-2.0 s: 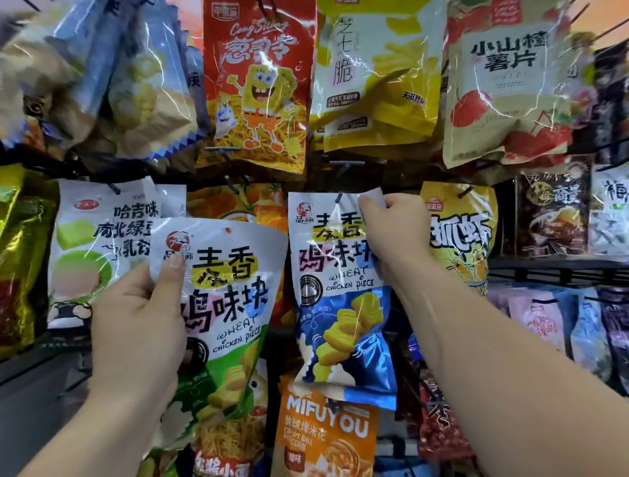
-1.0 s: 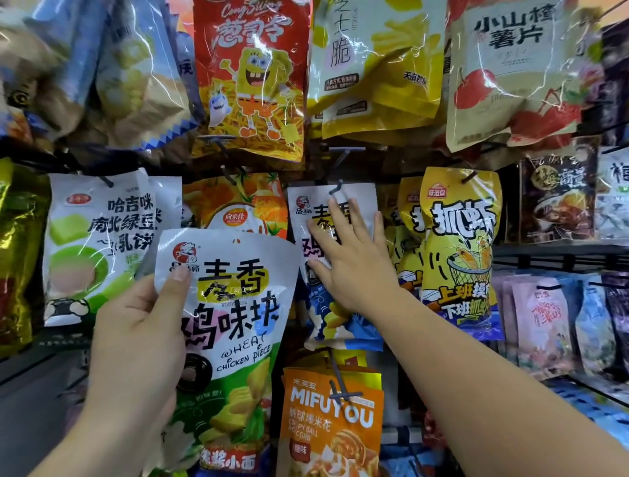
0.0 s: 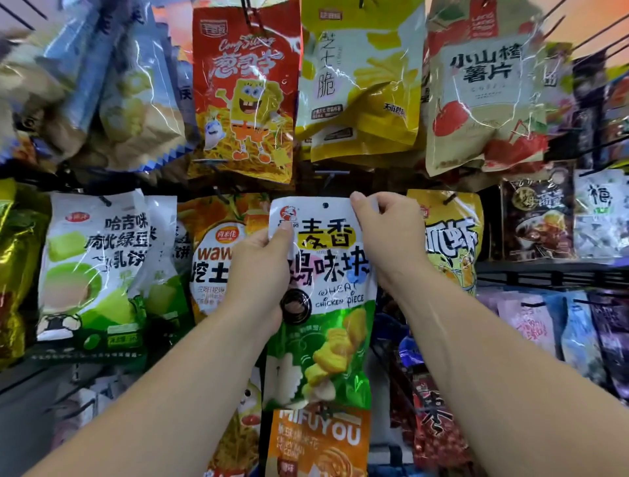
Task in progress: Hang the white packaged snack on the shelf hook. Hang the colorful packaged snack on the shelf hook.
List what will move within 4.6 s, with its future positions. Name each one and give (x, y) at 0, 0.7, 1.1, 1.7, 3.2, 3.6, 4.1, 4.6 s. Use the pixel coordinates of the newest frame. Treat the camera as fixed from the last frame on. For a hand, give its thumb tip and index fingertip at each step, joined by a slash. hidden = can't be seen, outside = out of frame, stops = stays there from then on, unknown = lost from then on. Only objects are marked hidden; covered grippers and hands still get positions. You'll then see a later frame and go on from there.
green and white wheat chicken snack bag: (320, 300) (321, 295) (325, 283) (313, 277) stops
green-edged cartoon noodle snack bag: (86, 408) (86, 408) (86, 408) (86, 408) outside outside outside outside
blue-edged cartoon noodle snack bag: (241, 433) (241, 433) (241, 433) (241, 433) (192, 448) outside outside outside
left hand: (293, 221)/(305, 236) (292, 224)/(296, 253) (242, 310)/(239, 297) (192, 413)/(193, 403) (52, 463)/(51, 457) outside outside outside
right hand: (356, 191)/(370, 227) (334, 217)/(350, 189) (297, 289)/(300, 242) (270, 318)/(284, 275) (230, 405)/(224, 433) (220, 443)/outside (209, 476)/outside outside

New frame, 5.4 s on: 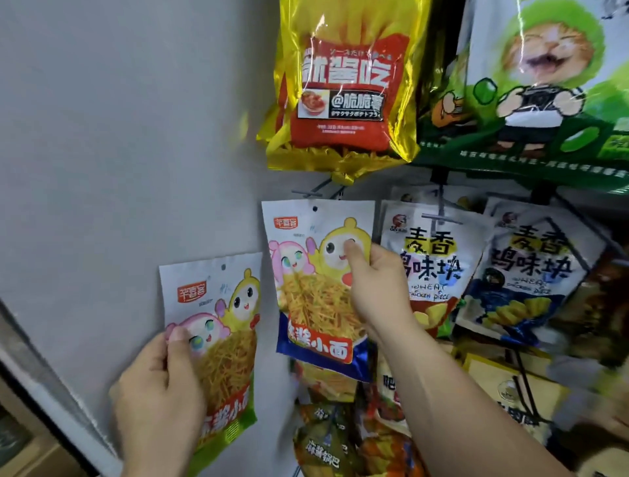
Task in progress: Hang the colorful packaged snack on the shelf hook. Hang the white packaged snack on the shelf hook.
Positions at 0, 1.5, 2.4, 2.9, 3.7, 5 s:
green-edged cartoon noodle snack bag: (216, 354) (283, 318) (311, 290) (311, 293) (318, 270) (339, 250)
blue-edged cartoon noodle snack bag: (320, 287) (327, 194) (327, 194) (327, 194) (327, 194) hidden
left hand: (173, 330)/(202, 330) (233, 273)/(263, 280) (269, 241)/(289, 250) (270, 245)/(288, 251) (277, 268)/(275, 264) (410, 285)/(390, 266)
right hand: (350, 238)/(342, 262) (339, 239)/(345, 236) (357, 223)/(363, 246) (350, 218)/(370, 249) (349, 213)/(353, 243) (530, 294)/(528, 298)

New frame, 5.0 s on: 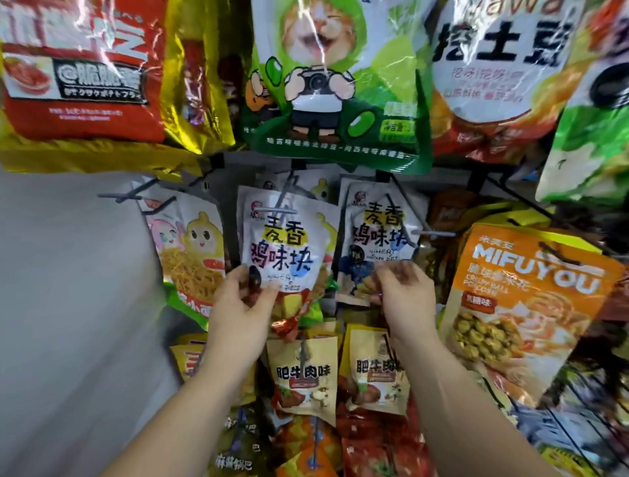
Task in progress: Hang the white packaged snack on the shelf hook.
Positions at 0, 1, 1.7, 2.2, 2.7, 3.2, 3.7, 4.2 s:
red and white wheat chicken snack bag: (283, 261) (320, 274) (295, 330) (282, 382) (415, 329) (596, 129) (610, 100) (583, 148)
blue and white wheat chicken snack bag: (379, 244) (388, 254) (405, 315) (415, 374) outside outside outside outside
left hand: (273, 279)/(253, 261) (280, 264)/(290, 261) (235, 287)/(265, 285) (228, 328)/(259, 337) (369, 222)/(399, 223) outside outside outside
right hand: (377, 264)/(378, 268) (397, 232)/(386, 239) (431, 252)/(421, 287) (464, 295)/(464, 344) outside outside outside outside

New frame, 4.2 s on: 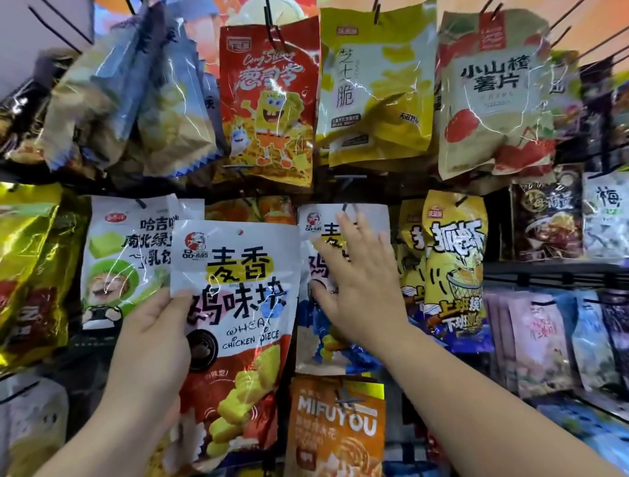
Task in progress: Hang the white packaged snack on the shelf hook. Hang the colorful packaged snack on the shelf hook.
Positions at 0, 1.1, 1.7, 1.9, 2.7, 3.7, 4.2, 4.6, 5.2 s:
red and white wheat chicken snack bag: (234, 339) (337, 298) (340, 293) (336, 293) (336, 284) (345, 293) stops
green-edged cartoon noodle snack bag: (125, 400) (125, 400) (125, 400) (125, 400) (125, 400) (143, 433) (146, 432) (155, 433) (119, 473)
blue-edged cartoon noodle snack bag: (263, 432) (263, 432) hidden hidden hidden (215, 404) (222, 399) (207, 416) outside
left hand: (190, 287)/(193, 289) (305, 248)/(324, 254) (308, 251)/(324, 260) (303, 254)/(320, 257) (297, 352)/(294, 337) (135, 467)/(115, 442) (122, 456)/(110, 442) (121, 441)/(122, 447) (84, 447)/(100, 450)
right hand: (314, 278)/(319, 236) (374, 198)/(384, 229) (374, 199)/(380, 221) (345, 229)/(370, 186) (318, 287)/(321, 255) (240, 403)/(261, 392) (260, 393)/(262, 385) (245, 410)/(232, 410) (232, 431)/(217, 471)

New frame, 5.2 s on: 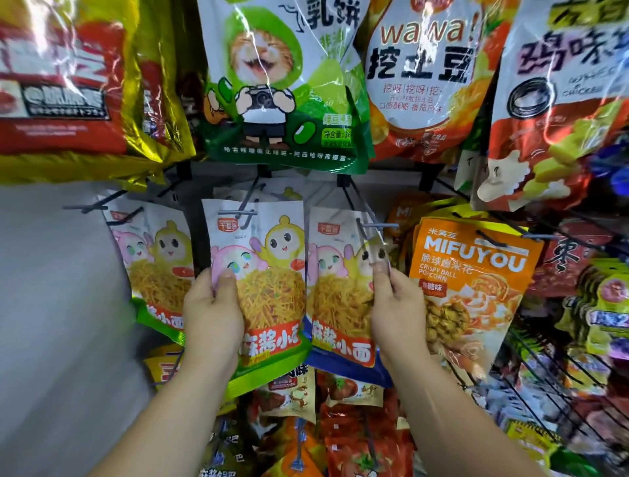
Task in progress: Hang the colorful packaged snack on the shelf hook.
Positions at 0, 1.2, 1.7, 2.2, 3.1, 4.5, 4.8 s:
green-edged cartoon noodle snack bag: (258, 293) outside outside outside outside (70, 397) (120, 339)
blue-edged cartoon noodle snack bag: (346, 295) (363, 420) (248, 369) (129, 328) (108, 299) (131, 257) (106, 206)
left hand: (224, 270)/(242, 273) (111, 457)/(156, 447) outside outside outside outside/(35, 365) (51, 310)/(91, 309)
right hand: (380, 263)/(373, 294) (347, 344)/(343, 356) (270, 302)/(266, 310) (177, 254)/(184, 278) (166, 245)/(167, 247) (154, 247)/(151, 254) (160, 228)/(169, 227)

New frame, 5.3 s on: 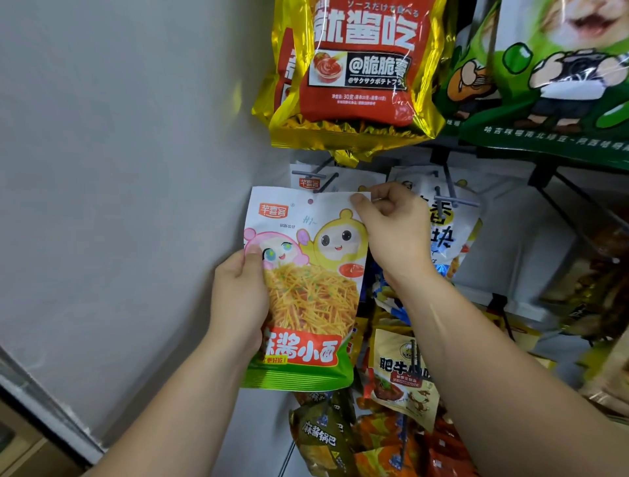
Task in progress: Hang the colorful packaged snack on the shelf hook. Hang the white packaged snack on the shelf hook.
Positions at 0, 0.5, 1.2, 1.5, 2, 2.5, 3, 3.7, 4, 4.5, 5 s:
green-edged cartoon noodle snack bag: (305, 289) (310, 279) (316, 260) (322, 240) (337, 233) stops
blue and white wheat chicken snack bag: (442, 239) (442, 239) (442, 239) (442, 239) (442, 239) (440, 250) (456, 261) (484, 322) (489, 336) (473, 368) (424, 340)
blue-edged cartoon noodle snack bag: hidden hidden hidden hidden hidden hidden hidden hidden (398, 358) (379, 413) (316, 307)
left hand: (254, 244)/(283, 254) (261, 236)/(287, 246) (269, 248)/(287, 261) (272, 276)/(273, 267) (317, 275)/(323, 269) (418, 265)/(403, 237) (421, 278)/(410, 247) (404, 259)/(395, 248) (396, 265)/(395, 260) (358, 286)/(376, 280) (270, 254)/(289, 262)
right hand: (357, 194)/(361, 200) (360, 187)/(366, 196) (307, 291)/(303, 242) (315, 275)/(306, 216) (353, 275)/(356, 240) (458, 237)/(473, 226) (458, 225)/(449, 241) (476, 256)/(465, 276) (488, 256)/(469, 272) (465, 274)/(442, 289) (435, 274)/(428, 287)

